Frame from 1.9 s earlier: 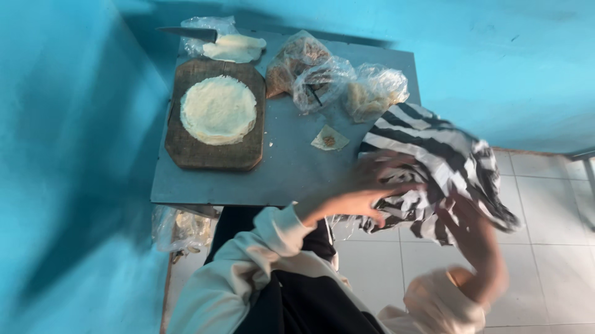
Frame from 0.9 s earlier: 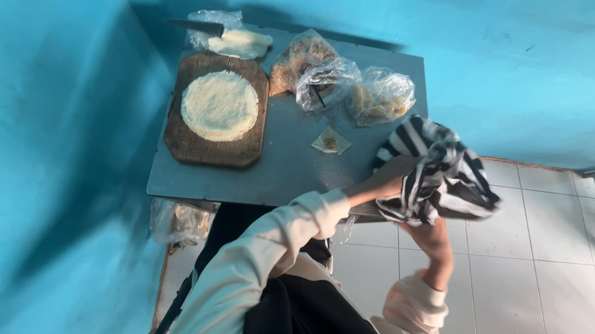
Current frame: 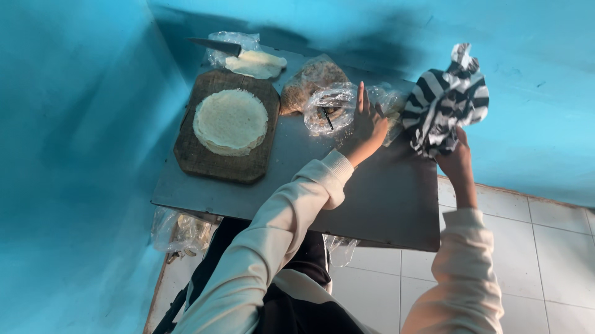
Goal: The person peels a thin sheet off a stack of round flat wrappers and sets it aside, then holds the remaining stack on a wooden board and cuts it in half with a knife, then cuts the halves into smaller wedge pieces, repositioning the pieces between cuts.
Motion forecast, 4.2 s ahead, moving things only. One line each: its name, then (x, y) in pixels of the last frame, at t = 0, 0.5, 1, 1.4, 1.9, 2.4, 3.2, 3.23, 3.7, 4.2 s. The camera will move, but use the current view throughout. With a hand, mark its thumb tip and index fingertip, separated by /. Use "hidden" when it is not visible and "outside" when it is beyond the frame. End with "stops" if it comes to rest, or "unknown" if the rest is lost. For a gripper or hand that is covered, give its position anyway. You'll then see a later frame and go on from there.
black-and-white striped plastic bag: (446, 104) (437, 79) (428, 99) stops
wooden cutting board: (228, 127) (228, 127) (228, 127) (221, 127) (220, 134) (221, 158) (218, 162) stops
stack of round wrappers: (231, 122) (231, 122) (231, 122) (222, 122) (220, 129) (218, 153) (210, 165) stops
thin wrapper sheet: hidden hidden hidden hidden hidden hidden (215, 146) (215, 146) (200, 137) (194, 139)
clear bag of pale food: (386, 111) (382, 105) (370, 115) stops
left hand: (383, 119)/(375, 104) (395, 112)/(388, 90) (209, 118)/(198, 104) (177, 121)/(164, 111) (182, 140)/(157, 129) (183, 164)/(159, 150) (207, 135)/(205, 109) (208, 136)/(206, 111) (190, 124)/(193, 115) (198, 129)/(204, 116)
right hand: (428, 145)/(443, 118) (411, 120)/(430, 91) (359, 158)/(368, 141) (237, 111)/(245, 101) (236, 116)/(242, 112) (243, 140)/(248, 132) (226, 124)/(230, 118) (225, 124)/(228, 118) (219, 134)/(224, 131) (221, 124)/(218, 103)

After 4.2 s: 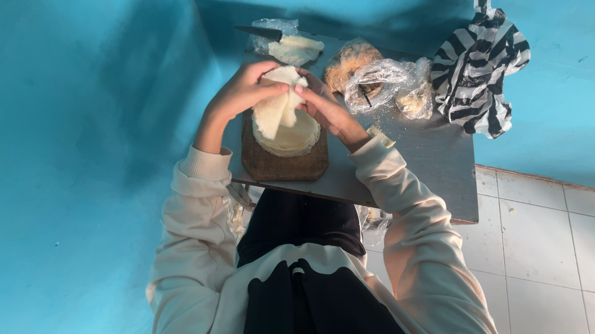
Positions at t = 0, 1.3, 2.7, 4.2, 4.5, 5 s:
thin wrapper sheet: (277, 100) (285, 117) (282, 117) hidden hidden hidden
left hand: (285, 88)/(287, 79) (278, 97)/(270, 87) (274, 94)/(264, 95) (258, 99)/(244, 78) (259, 93)/(246, 77) (261, 93)/(249, 77)
right hand: (301, 86)/(293, 70) (296, 101)/(300, 96) (294, 96)/(299, 92) (302, 10)/(298, 7) (297, 22)/(298, 19) (290, 22)/(293, 19)

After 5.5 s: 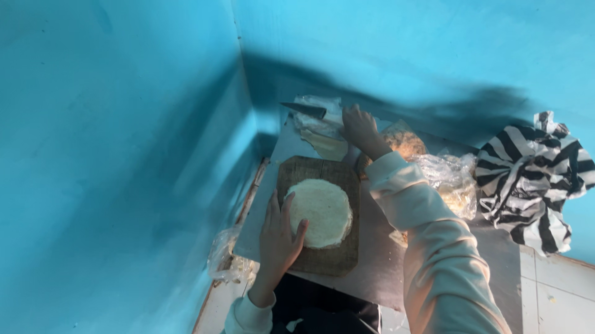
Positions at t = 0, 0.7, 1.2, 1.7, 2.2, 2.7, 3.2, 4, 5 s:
stack of round wrappers: (318, 213) (318, 213) (318, 213) (318, 213) (323, 218) (326, 222) (328, 225) (331, 229) (332, 230)
white-handled knife: (323, 114) (365, 209) (369, 251) (352, 260) (382, 255) (375, 260) (353, 266) (351, 265) (349, 263)
left hand: (306, 219)/(290, 193) (322, 242)/(308, 221) (329, 239)/(318, 215) (342, 253)/(334, 231) (348, 266)/(343, 262) (358, 275)/(353, 263) (339, 260)/(330, 235) (340, 247)/(324, 224) (313, 241)/(305, 217)
right hand: (341, 127)/(347, 114) (393, 230)/(377, 222) (397, 303)/(400, 276) (376, 306)/(376, 272) (396, 294)/(404, 273) (390, 300)/(396, 278) (375, 310)/(373, 277) (369, 306)/(369, 275) (361, 296)/(372, 284)

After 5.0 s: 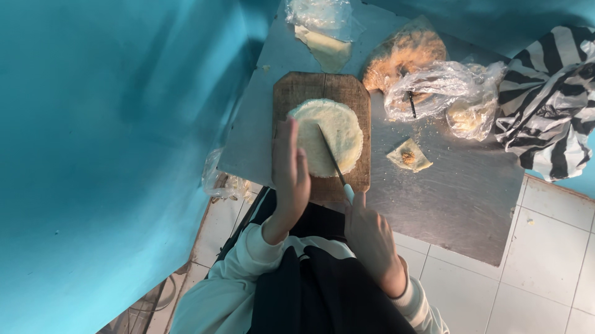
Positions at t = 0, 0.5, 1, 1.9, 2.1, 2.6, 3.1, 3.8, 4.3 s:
white-handled knife: (341, 177) (342, 178) (344, 177) (341, 177) (341, 177) (342, 182) (343, 183) (342, 183) (343, 195)
left hand: (300, 149)/(292, 122) (326, 153)/(309, 124) (325, 153)/(308, 123) (322, 148)/(306, 120) (321, 150)/(306, 121) (322, 153)/(308, 124) (322, 155)/(308, 126) (322, 158)/(307, 129) (318, 157)/(304, 128)
right hand: (348, 207)/(361, 196) (349, 205)/(362, 196) (354, 205)/(363, 202) (348, 204)/(358, 202) (348, 203)/(358, 202) (349, 207)/(359, 203) (352, 209)/(361, 206) (347, 206)/(359, 206) (354, 222)/(362, 219)

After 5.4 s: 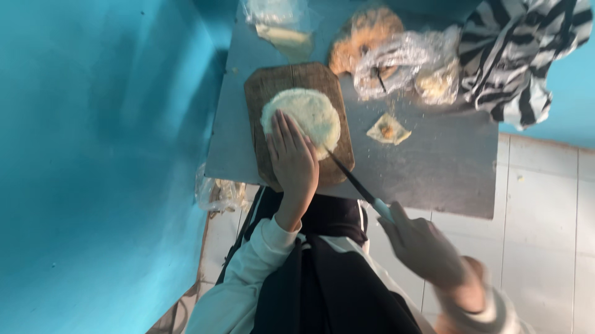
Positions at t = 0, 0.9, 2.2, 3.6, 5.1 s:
white-handled knife: (368, 197) (311, 130) (312, 127) (307, 127) (302, 119)
left hand: (304, 136)/(284, 114) (310, 135)/(287, 112) (299, 121)/(288, 101) stops
right hand: (390, 229)/(386, 212) (320, 150)/(330, 148) (319, 147)/(330, 142) (314, 147)/(326, 144) (311, 141)/(320, 132)

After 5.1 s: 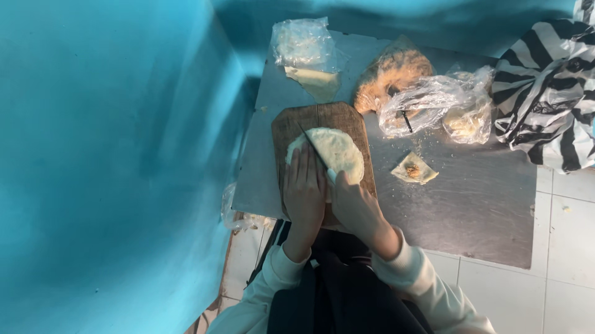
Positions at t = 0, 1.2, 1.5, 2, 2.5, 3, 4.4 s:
white-handled knife: (325, 165) (326, 168) (328, 172) (324, 167) (325, 172) (338, 188) (389, 185)
right hand: (334, 187)/(344, 179) (336, 193)/(345, 182) (338, 194)/(348, 183) (332, 190)/(341, 182) (331, 190)/(340, 181) (345, 207)/(358, 207) (391, 210)/(407, 204)

